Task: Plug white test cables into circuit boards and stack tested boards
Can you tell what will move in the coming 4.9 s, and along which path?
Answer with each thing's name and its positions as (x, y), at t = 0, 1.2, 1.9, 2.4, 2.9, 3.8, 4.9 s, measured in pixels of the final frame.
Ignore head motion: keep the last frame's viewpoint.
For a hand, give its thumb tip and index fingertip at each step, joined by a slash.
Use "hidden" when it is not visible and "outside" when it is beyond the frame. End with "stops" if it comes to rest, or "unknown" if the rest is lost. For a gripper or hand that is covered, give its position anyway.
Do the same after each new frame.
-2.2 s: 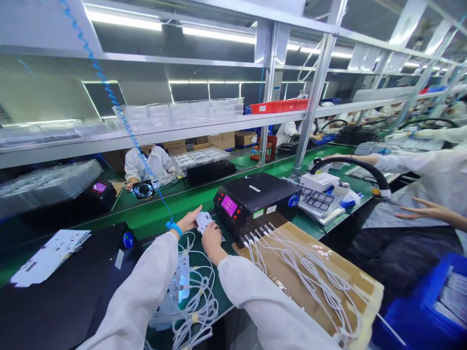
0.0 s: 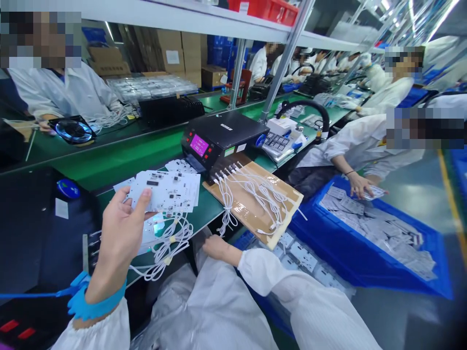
white circuit board: hidden (172, 188) (182, 188) (183, 189) (184, 190) (192, 197) (201, 201)
white test cable: (226, 209) (222, 199) (214, 215) (214, 217) (214, 218) (212, 222) (209, 223)
right hand: (207, 250)/(208, 252) (210, 202)/(204, 203) (204, 209)/(201, 211) (207, 211)/(201, 209) (208, 213)/(202, 208) (217, 187)/(210, 184) (209, 188)/(206, 186)

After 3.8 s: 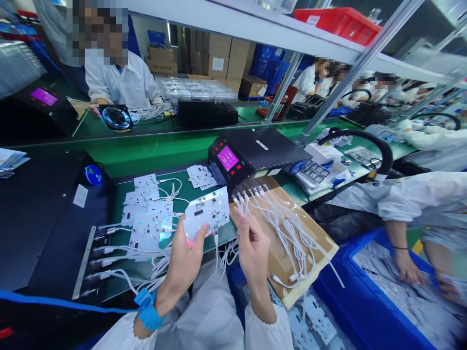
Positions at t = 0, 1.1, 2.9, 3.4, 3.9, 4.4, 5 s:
white circuit board: (207, 213) (215, 221) (223, 211) (216, 212) stops
white circuit board: hidden hidden (201, 224) (249, 244) (246, 243) (245, 239) (247, 237)
white test cable: (225, 257) (221, 257) (230, 269) stops
left hand: (206, 220)/(200, 209) (214, 231)/(213, 219) (190, 229)/(186, 224) (241, 239)/(230, 225) (241, 240)/(228, 228) (247, 240)/(228, 228) (250, 240)/(229, 228)
right hand: (241, 218)/(232, 208) (231, 214)/(228, 211) (234, 235)/(231, 221) (315, 298)/(293, 274) (308, 279)/(295, 278) (289, 255)/(285, 253) (301, 259)/(294, 251)

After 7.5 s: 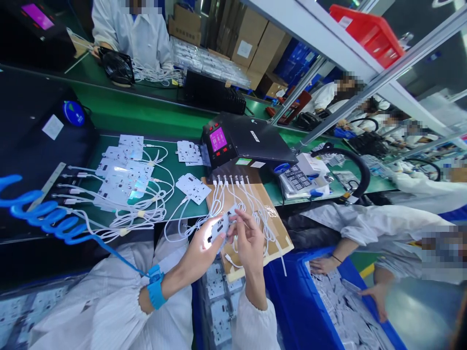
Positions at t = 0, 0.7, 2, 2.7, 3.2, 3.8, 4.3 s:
white circuit board: (221, 227) (224, 231) (229, 230) (230, 229) (232, 231) (228, 238) (225, 239)
left hand: (226, 231)/(223, 215) (229, 234)/(229, 217) (233, 235)/(234, 215) (233, 233)/(235, 216) (233, 235)/(230, 220) (222, 244)/(225, 230) (217, 247)/(219, 230)
right hand: (238, 217)/(235, 212) (241, 221)/(237, 220) (239, 222)/(237, 219) (241, 220)/(236, 218) (244, 232)/(242, 222) (244, 254)/(240, 252) (247, 255)/(240, 250)

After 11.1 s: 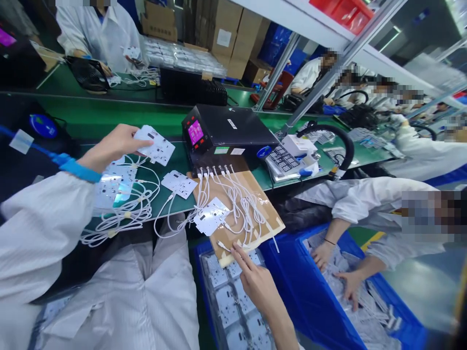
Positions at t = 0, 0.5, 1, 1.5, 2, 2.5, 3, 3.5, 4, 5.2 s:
white circuit board: (155, 145) (174, 200) (218, 194) (222, 196) (220, 197) (217, 193) (223, 205) (227, 212) (228, 215) (221, 238)
white test cable: (244, 222) (248, 229) (243, 220) (241, 223) (240, 225) (240, 218) (236, 234) hidden hidden (235, 202)
left hand: (152, 144)/(149, 143) (170, 198)/(166, 187) (213, 195)/(210, 184) (218, 195)/(215, 183) (221, 198)/(214, 187) (215, 195)/(209, 187) (221, 206)/(215, 197) (224, 216)/(219, 210) (226, 222)/(223, 215) (184, 195)/(188, 188)
right hand: (252, 271)/(231, 249) (249, 256)/(242, 254) (241, 232)/(242, 228) (237, 230)/(238, 225) (235, 230)/(238, 224) (258, 236)/(254, 232) (247, 218)/(244, 218) (243, 211)/(240, 206) (242, 211)/(239, 208) (236, 225)/(231, 222)

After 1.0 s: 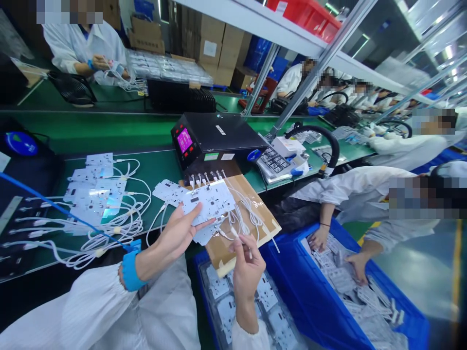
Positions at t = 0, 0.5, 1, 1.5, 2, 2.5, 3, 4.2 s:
white circuit board: (209, 201) (213, 203) (212, 204) (208, 200) (215, 213) (220, 219) (221, 223) (216, 247)
white test cable: (237, 226) (235, 229) (234, 231) (234, 224) (230, 241) hidden hidden (228, 207)
left hand: (204, 203)/(201, 192) (209, 202)/(206, 191) (211, 205)/(205, 194) (205, 203)/(200, 195) (213, 214)/(206, 205) (217, 224)/(212, 217) (219, 230)/(216, 222) (173, 206)/(178, 198)
right hand: (236, 239)/(236, 234) (231, 237)/(232, 232) (229, 237)/(232, 231) (252, 242)/(248, 238) (239, 225)/(237, 224) (235, 217)/(232, 212) (234, 217)/(231, 215) (230, 232)/(224, 229)

